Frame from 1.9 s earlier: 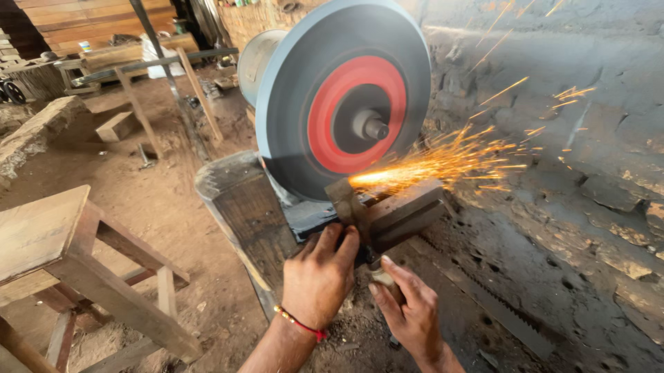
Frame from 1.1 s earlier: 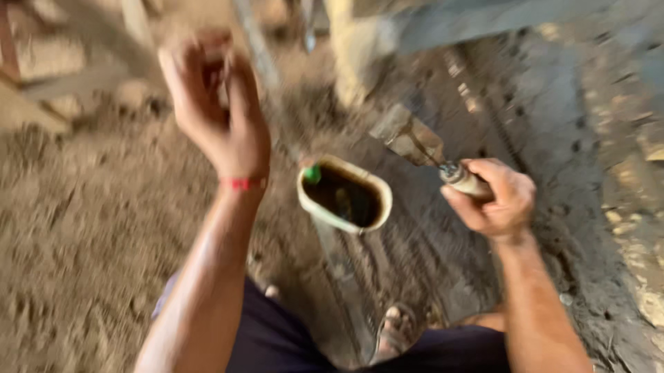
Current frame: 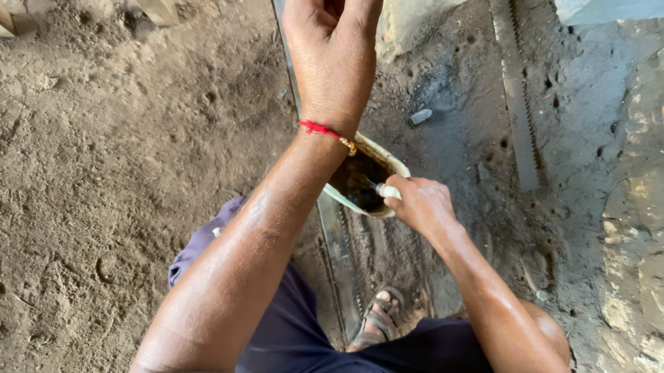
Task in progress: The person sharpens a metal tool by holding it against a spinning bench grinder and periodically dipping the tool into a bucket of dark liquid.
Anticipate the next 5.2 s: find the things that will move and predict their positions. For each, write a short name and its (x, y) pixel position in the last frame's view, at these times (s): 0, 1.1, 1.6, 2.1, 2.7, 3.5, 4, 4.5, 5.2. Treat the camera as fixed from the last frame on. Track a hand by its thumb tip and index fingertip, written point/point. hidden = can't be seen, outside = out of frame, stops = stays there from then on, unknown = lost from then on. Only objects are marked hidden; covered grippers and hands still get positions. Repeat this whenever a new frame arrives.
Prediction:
wide metal chisel with pale handle: (376, 186) (375, 187) (377, 188) (387, 192) (483, 141) outside outside outside outside
left hand: outside/(360, 14) outside/(362, 7) outside/(356, 2) outside outside outside outside unknown
right hand: (390, 198)/(390, 186) (387, 202)/(393, 180) (387, 201)/(392, 178) (413, 204)/(412, 198) (514, 170)/(479, 156) outside/(602, 144) outside outside outside

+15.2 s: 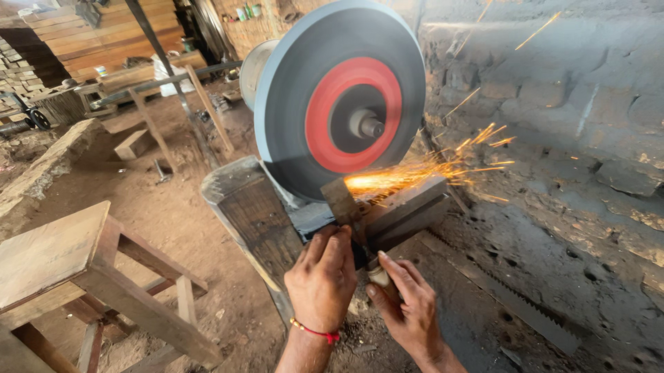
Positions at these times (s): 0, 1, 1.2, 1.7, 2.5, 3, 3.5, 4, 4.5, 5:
wide metal chisel with pale handle: (360, 238) (364, 236) (386, 262) outside outside outside outside outside outside outside
left hand: (342, 240)/(346, 229) (350, 244)/(351, 231) (296, 297)/(290, 283) (252, 354)/(244, 349) (275, 339)/(282, 356) stops
right hand: (369, 286)/(382, 253) (375, 284)/(388, 254) (383, 293)/(397, 265) outside outside outside outside outside outside outside

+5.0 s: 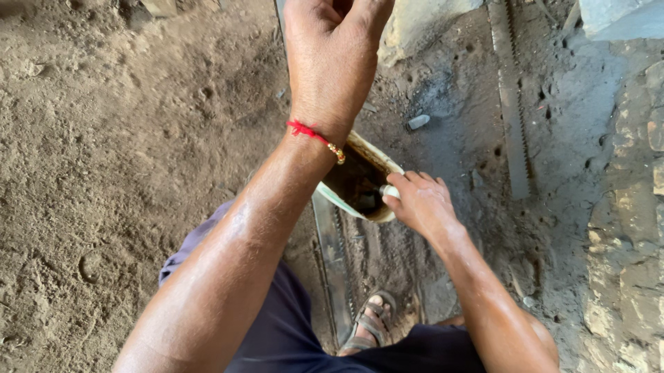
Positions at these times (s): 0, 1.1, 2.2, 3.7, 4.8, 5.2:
wide metal chisel with pale handle: (378, 190) (502, 129) (514, 144) (487, 131) outside outside
left hand: outside/(371, 22) (459, 64)/(484, 22) (517, 107)/(524, 94) (488, 97)/(517, 85) unknown
right hand: (388, 200)/(391, 180) (520, 187)/(483, 156) (490, 184)/(476, 149) (444, 165)/(464, 155) outside outside

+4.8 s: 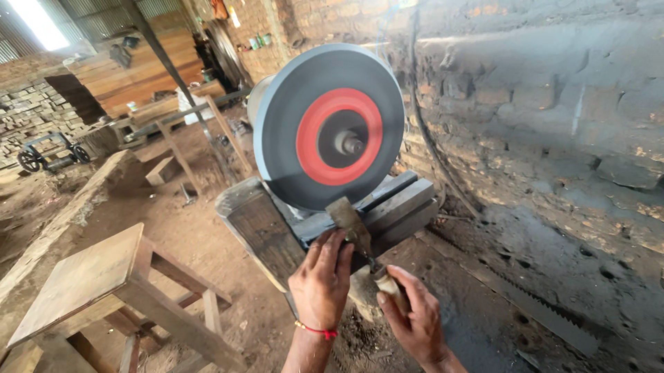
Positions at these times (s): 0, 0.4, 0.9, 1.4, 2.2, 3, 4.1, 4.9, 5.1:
wide metal chisel with pale handle: (366, 252) (362, 246) (360, 242) (362, 241) (363, 239) stops
left hand: (348, 244)/(340, 231) (343, 236)/(342, 229) (342, 234)/(341, 228) (342, 231)/(341, 227) (344, 232)/(343, 227) (346, 231)/(345, 226) stops
right hand: (381, 294)/(393, 267) (375, 288)/(385, 262) (376, 285)/(386, 260) (378, 284)/(387, 258) stops

